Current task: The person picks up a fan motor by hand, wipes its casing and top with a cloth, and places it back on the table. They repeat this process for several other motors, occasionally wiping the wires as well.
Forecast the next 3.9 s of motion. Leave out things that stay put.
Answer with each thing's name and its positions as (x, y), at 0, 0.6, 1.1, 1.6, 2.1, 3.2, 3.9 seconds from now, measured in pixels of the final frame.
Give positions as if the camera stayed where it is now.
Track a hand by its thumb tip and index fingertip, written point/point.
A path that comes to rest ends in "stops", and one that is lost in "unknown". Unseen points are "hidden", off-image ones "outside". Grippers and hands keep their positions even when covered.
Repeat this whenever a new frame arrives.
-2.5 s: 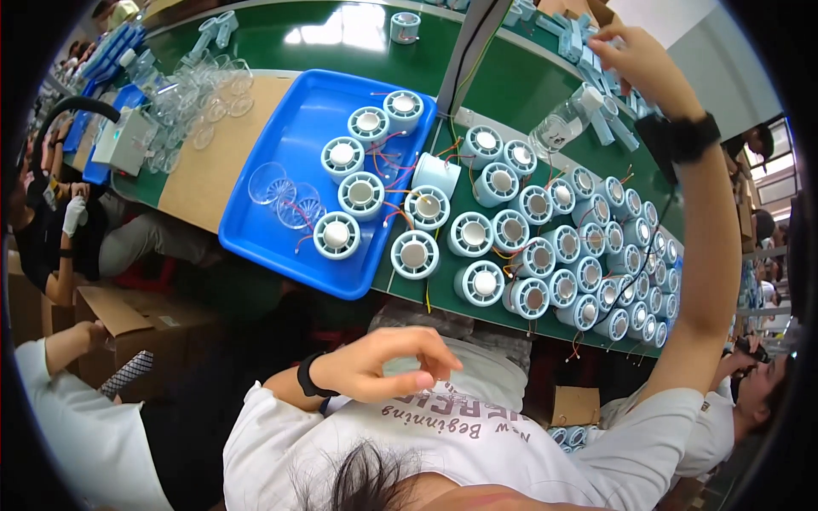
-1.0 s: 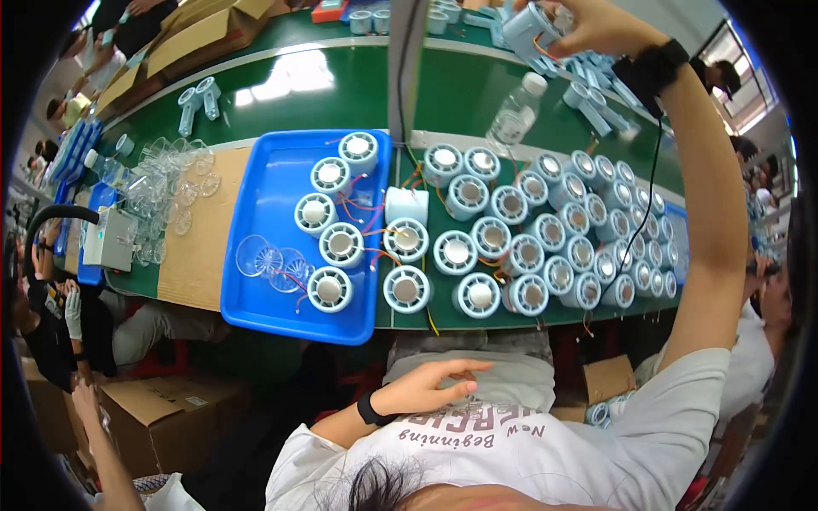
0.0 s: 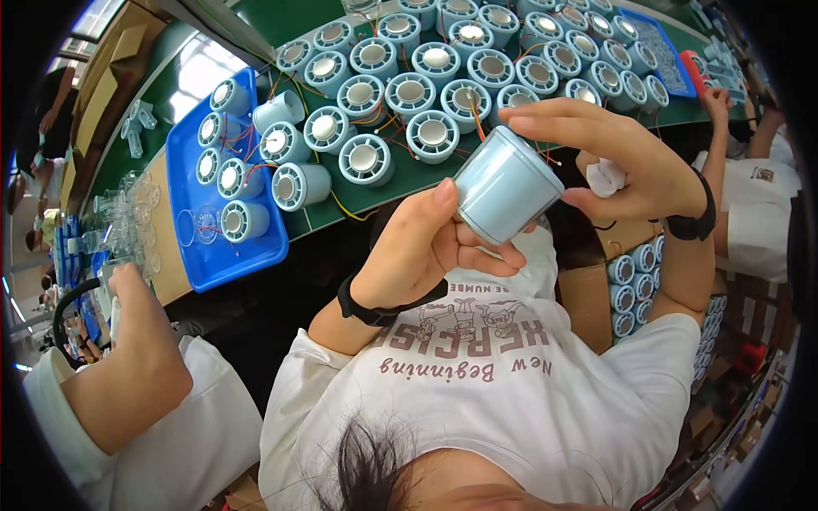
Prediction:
light blue fan motor: (506, 187) (521, 206) (545, 226) (645, 365) (615, 374) hidden hidden
small white cloth: (605, 176) (602, 178) (621, 214) hidden hidden (524, 80) (499, 118)
left hand: (440, 174)/(506, 182) (469, 172)/(518, 160) (505, 165)/(552, 202) (568, 208)/(581, 232) (567, 222)/(579, 244) (473, 208)/(487, 175) (325, 194)/(264, 177)
right hand: (562, 189)/(510, 121) (575, 240)/(533, 148) (581, 267)/(566, 162) (640, 368)/(664, 362) (613, 371)/(625, 364) (497, 76)/(413, 60) (490, 120)/(464, 87)

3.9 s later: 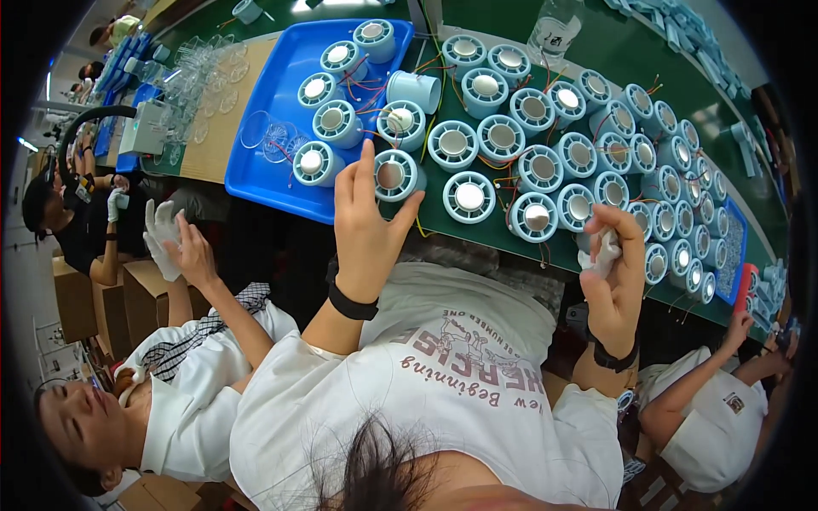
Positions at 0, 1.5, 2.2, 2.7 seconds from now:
light blue fan motor: (397, 176) (557, 293) (611, 347) (612, 325)
small white cloth: (599, 253) (581, 317) (606, 362) (607, 337)
left hand: (411, 194)/(371, 143) (558, 269)/(580, 241) (634, 350)/(625, 349) (633, 342)/(617, 327)
right hand: (591, 248)/(593, 210) (572, 326)/(589, 306) (605, 365)/(619, 362) (615, 335)/(615, 315)

